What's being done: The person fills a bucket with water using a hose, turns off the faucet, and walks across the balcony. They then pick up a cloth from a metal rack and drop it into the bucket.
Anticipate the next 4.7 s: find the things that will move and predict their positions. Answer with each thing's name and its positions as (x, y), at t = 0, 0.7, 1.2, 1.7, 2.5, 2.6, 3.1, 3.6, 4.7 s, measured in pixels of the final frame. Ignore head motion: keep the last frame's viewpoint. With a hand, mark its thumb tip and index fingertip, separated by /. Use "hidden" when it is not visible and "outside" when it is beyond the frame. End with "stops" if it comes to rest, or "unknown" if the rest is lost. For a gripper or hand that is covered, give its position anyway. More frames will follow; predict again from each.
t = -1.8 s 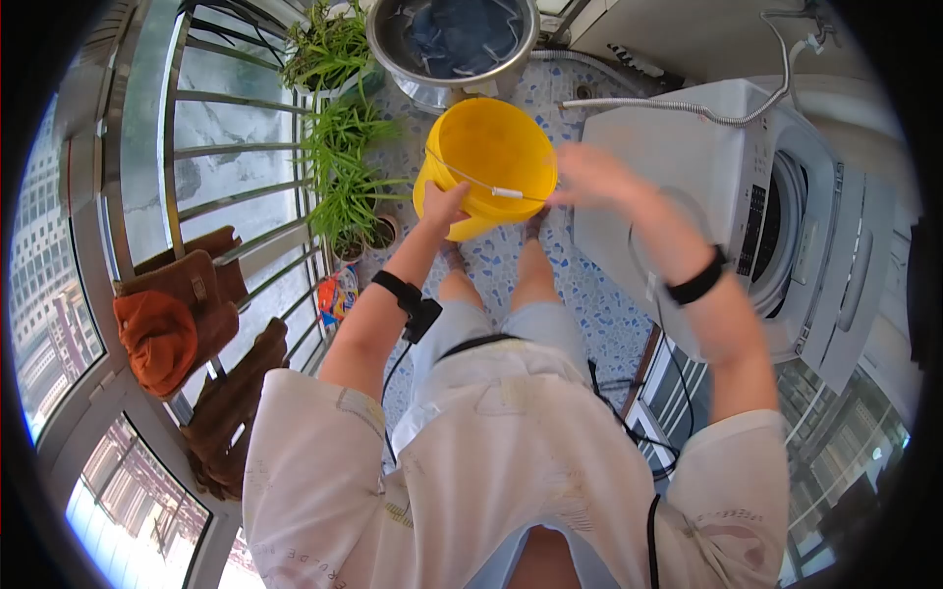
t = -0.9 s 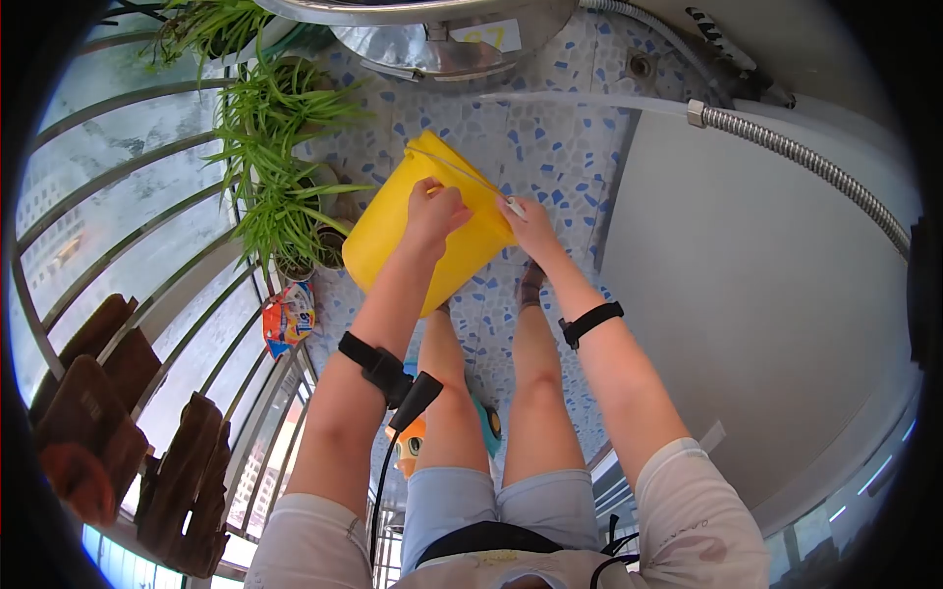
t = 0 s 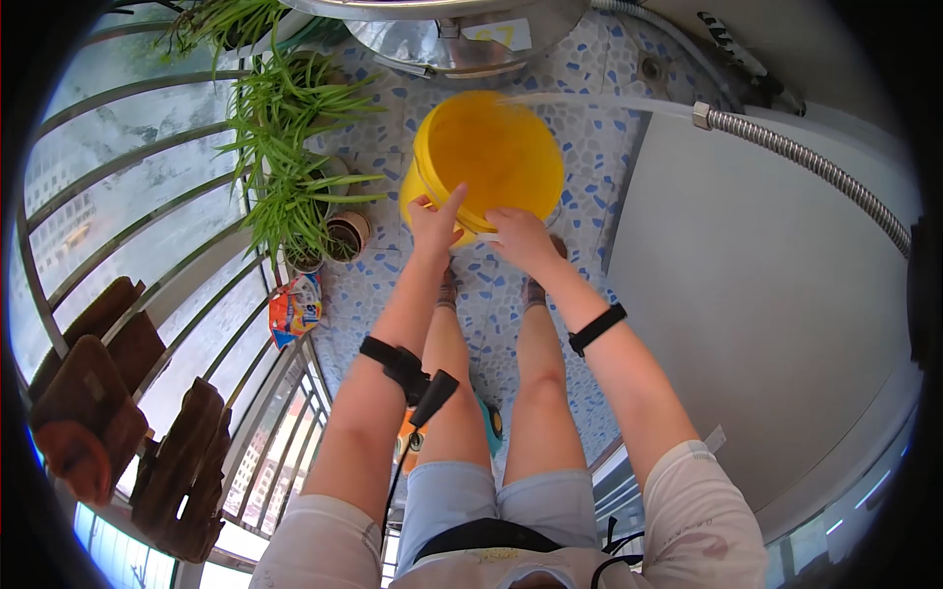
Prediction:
left hand: (459, 186)/(430, 191) (443, 229)/(426, 214) (301, 384)/(256, 313) unknown
right hand: (481, 228)/(490, 222) (482, 224)/(480, 203) (628, 330)/(651, 271) unknown

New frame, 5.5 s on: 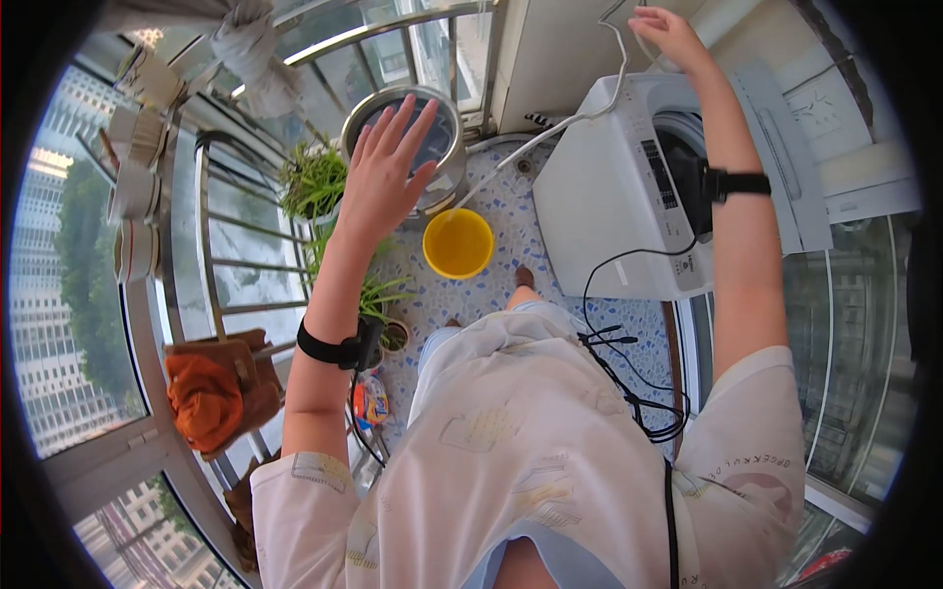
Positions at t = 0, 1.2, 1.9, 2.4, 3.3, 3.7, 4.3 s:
left hand: (429, 156)/(435, 100) (587, 23)/outside unknown
right hand: (629, 21)/(634, 8) outside outside (554, 53)/(557, 43) (582, 122)/(577, 116) (580, 123)/(573, 115) (575, 124)/(573, 123)

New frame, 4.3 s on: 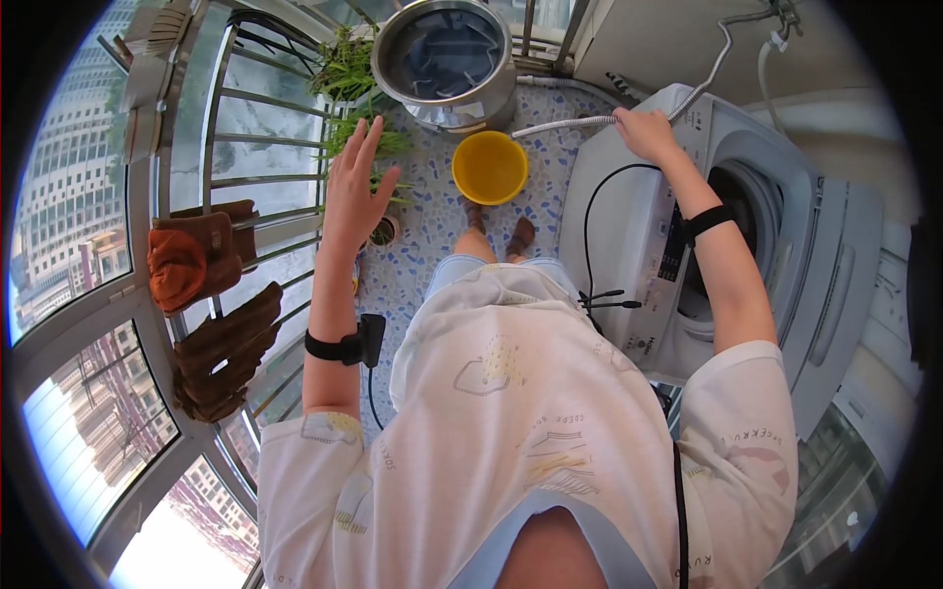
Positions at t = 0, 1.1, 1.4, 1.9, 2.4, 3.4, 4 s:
flexible metal hose: (657, 121) (670, 150) (670, 154) (671, 145) stops
right hand: (617, 121)/(618, 118) (600, 105)/(615, 109) (593, 105)/(612, 111) (602, 71)/(625, 81) (743, 6)/(758, 24) outside/(792, 11) outside/(792, 13)

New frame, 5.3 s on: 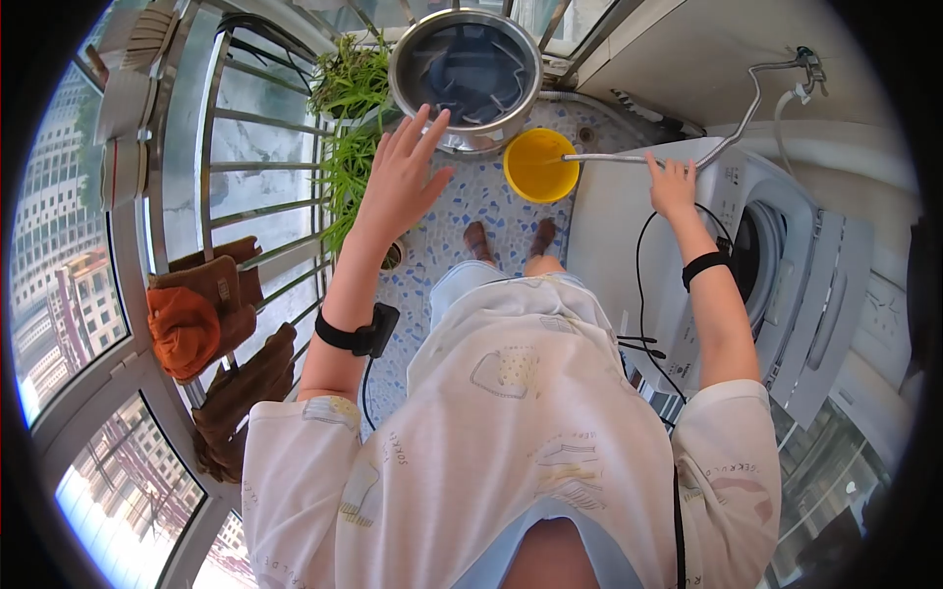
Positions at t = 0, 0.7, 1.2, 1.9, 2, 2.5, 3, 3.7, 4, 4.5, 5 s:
flexible metal hose: (693, 165) (688, 154) (693, 157) (686, 147) (687, 146) (693, 146) (694, 147) (696, 149) (697, 149) (703, 163) (708, 169)
left hand: (446, 164)/(448, 110) (438, 209)/(432, 157) (410, 220)/(401, 171) (440, 281)/(422, 236) (423, 282)/(404, 239) (384, 306)/(364, 270) (360, 316)/(335, 283) (387, 293)/(366, 258) unknown
right hand: (659, 180)/(648, 147) (654, 181)/(646, 146) (658, 183)/(647, 145) (657, 185)/(646, 146) (656, 182)/(645, 144) (659, 182)/(646, 143) (656, 184)/(647, 145) (660, 181)/(645, 147) (666, 168)/(650, 146) (671, 177)/(668, 165) (671, 177)/(674, 170)

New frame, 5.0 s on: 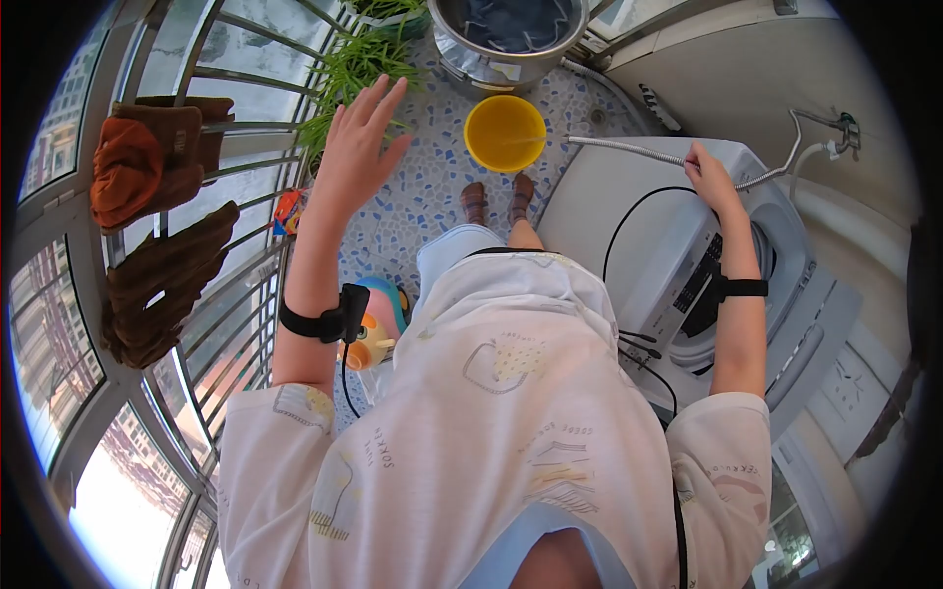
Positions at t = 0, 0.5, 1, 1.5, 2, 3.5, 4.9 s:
right hand: (686, 159)/(690, 154) (684, 157)/(689, 151) (673, 142)/(680, 145) (661, 135)/(669, 140) (661, 139)/(664, 139) (655, 147)/(661, 149) (657, 148)/(665, 147)

